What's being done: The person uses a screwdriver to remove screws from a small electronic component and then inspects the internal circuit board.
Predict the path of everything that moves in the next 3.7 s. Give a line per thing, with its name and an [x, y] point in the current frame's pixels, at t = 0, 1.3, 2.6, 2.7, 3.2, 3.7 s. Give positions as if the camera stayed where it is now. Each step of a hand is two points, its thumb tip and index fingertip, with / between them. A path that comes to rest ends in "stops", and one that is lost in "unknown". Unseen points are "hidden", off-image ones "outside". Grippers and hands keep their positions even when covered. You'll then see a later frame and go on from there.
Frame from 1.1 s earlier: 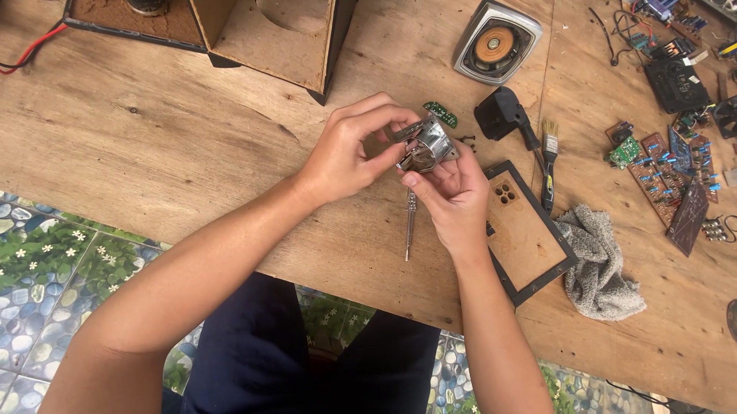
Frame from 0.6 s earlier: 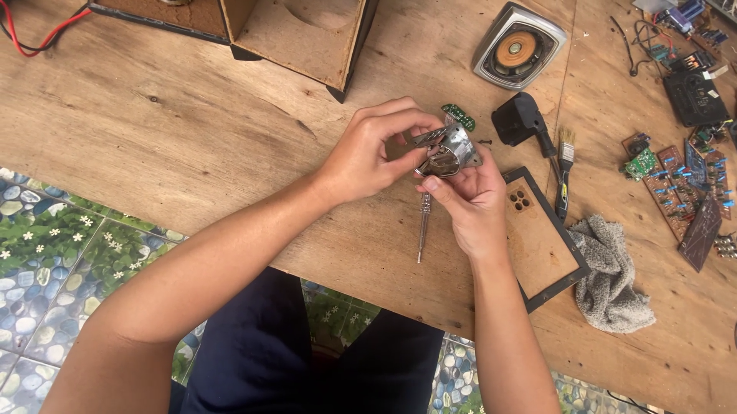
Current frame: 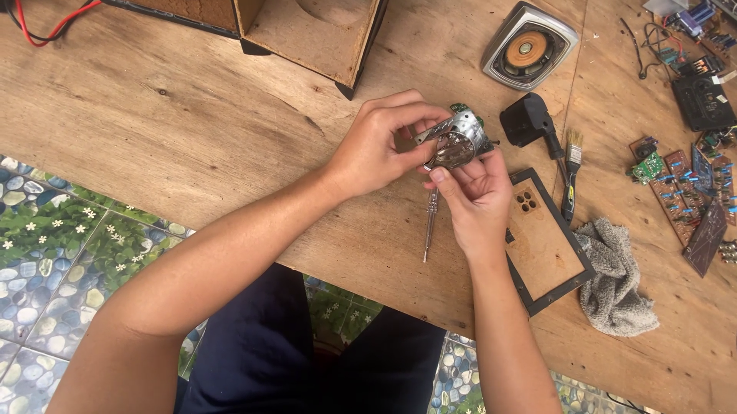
shiny metal electronic component: [456, 139] [465, 138] [427, 84] stops
slim clear-handled screwdriver: [431, 220] [431, 220] [431, 220] [431, 220] [444, 202] [450, 184]
left hand: [438, 141]/[449, 122] [452, 167]/[462, 110] [416, 104]/[404, 122] [406, 97]/[404, 114] [401, 103]/[417, 88] [408, 100]/[415, 105]
right hand: [431, 172]/[457, 146] [466, 163]/[472, 157] [459, 157]/[463, 177] [437, 164]/[456, 198] [446, 169]/[457, 129] [477, 164]/[487, 153]

